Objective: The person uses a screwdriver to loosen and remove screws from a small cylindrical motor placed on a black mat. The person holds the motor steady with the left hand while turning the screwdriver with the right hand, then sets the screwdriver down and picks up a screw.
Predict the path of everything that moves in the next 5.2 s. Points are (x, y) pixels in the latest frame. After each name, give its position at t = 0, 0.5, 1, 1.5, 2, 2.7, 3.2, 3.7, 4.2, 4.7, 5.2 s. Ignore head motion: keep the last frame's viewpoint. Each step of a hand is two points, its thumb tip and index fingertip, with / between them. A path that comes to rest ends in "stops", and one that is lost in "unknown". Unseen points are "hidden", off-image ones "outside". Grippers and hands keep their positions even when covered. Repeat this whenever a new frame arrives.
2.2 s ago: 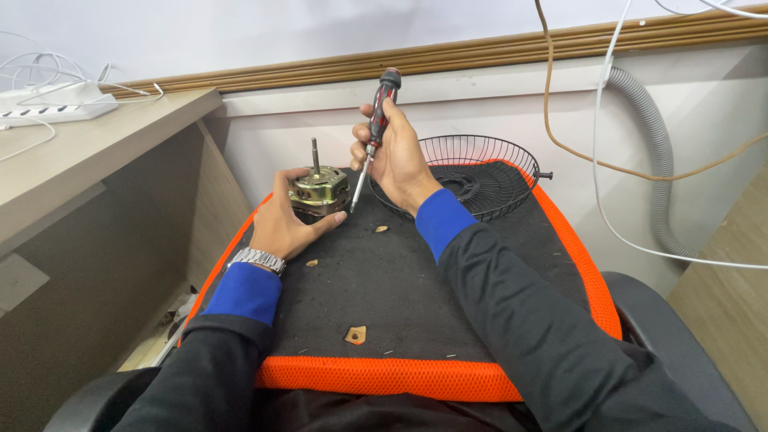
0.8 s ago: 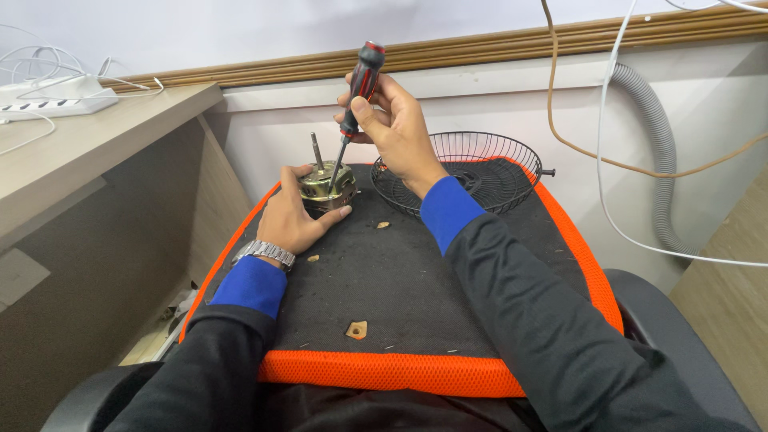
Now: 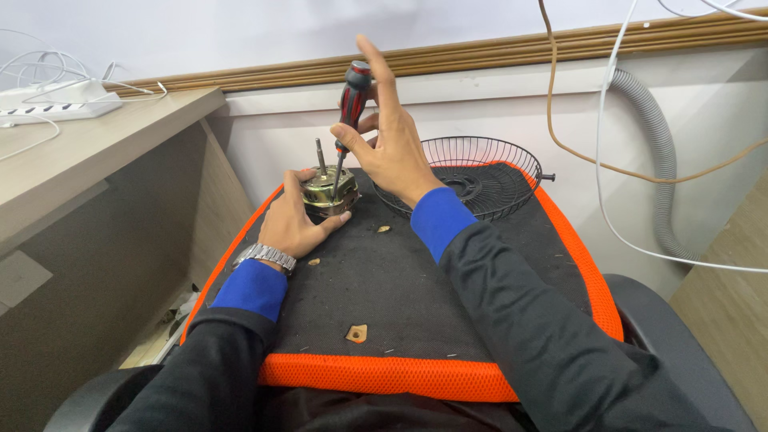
red and black screwdriver: (348, 122) (328, 129) (315, 123) (346, 129) (338, 129) (357, 131) (354, 133) (326, 168) (335, 222) (339, 121) (330, 112)
left hand: (347, 218)/(306, 175) (345, 219)/(306, 174) (344, 222)/(306, 177) (345, 219)/(307, 175) (344, 218)/(307, 173) (347, 216)/(310, 171) (344, 216)/(311, 171) (340, 213)/(306, 172) (326, 214)/(308, 168) (342, 211)/(308, 170) (343, 211)/(308, 172)
right hand: (333, 132)/(363, 55) (314, 119)/(314, 61) (300, 108)/(297, 58) (346, 107)/(352, 59) (334, 114)/(345, 63) (355, 113)/(374, 68) (357, 117)/(371, 67) (351, 159)/(325, 135) (326, 238)/(305, 222) (331, 97)/(324, 84) (314, 90)/(318, 73)

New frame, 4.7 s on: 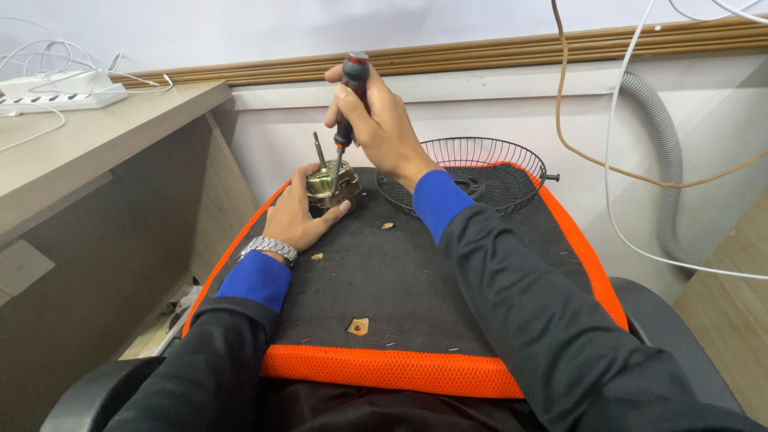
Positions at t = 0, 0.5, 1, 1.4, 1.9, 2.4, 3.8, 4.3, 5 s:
red and black screwdriver: (346, 118) (337, 108) (335, 117) (317, 116) (344, 123) (357, 123) (388, 120) stops
left hand: (346, 208)/(312, 166) (346, 208)/(312, 168) (345, 208)/(312, 168) (349, 208)/(314, 168) (351, 221)/(319, 165) (351, 223)/(313, 166) (348, 216)/(306, 181) stops
right hand: (339, 93)/(332, 80) (322, 86)/(327, 69) (330, 94)/(327, 79) (292, 120)/(308, 50) (331, 118)/(349, 57) (340, 121)/(349, 63) (390, 99)/(403, 55) (400, 92)/(411, 49) (384, 96)/(405, 57)

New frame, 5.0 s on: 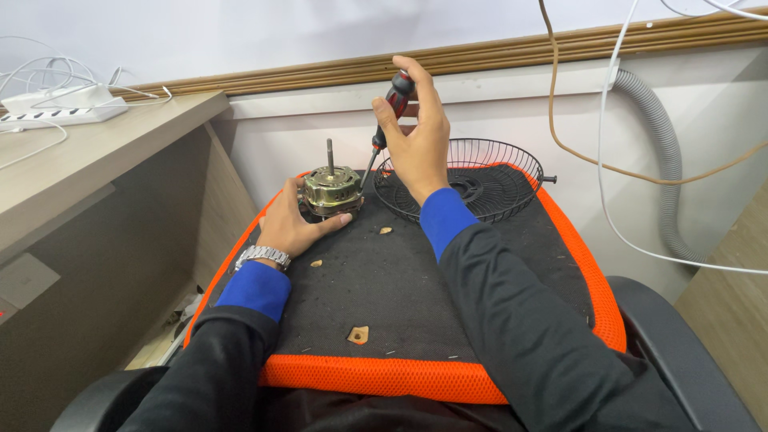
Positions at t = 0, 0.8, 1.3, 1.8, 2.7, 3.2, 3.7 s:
left hand: (347, 222)/(305, 185) (347, 223)/(304, 182) (346, 223)/(310, 175) (346, 221)/(310, 177) (350, 218)/(319, 170) (349, 217)/(316, 170) (349, 218)/(311, 167)
right hand: (379, 101)/(398, 62) (383, 100)/(396, 64) (390, 100)/(399, 61) (396, 101)/(402, 59) (378, 108)/(393, 67) (384, 102)/(402, 59) (395, 104)/(409, 58)

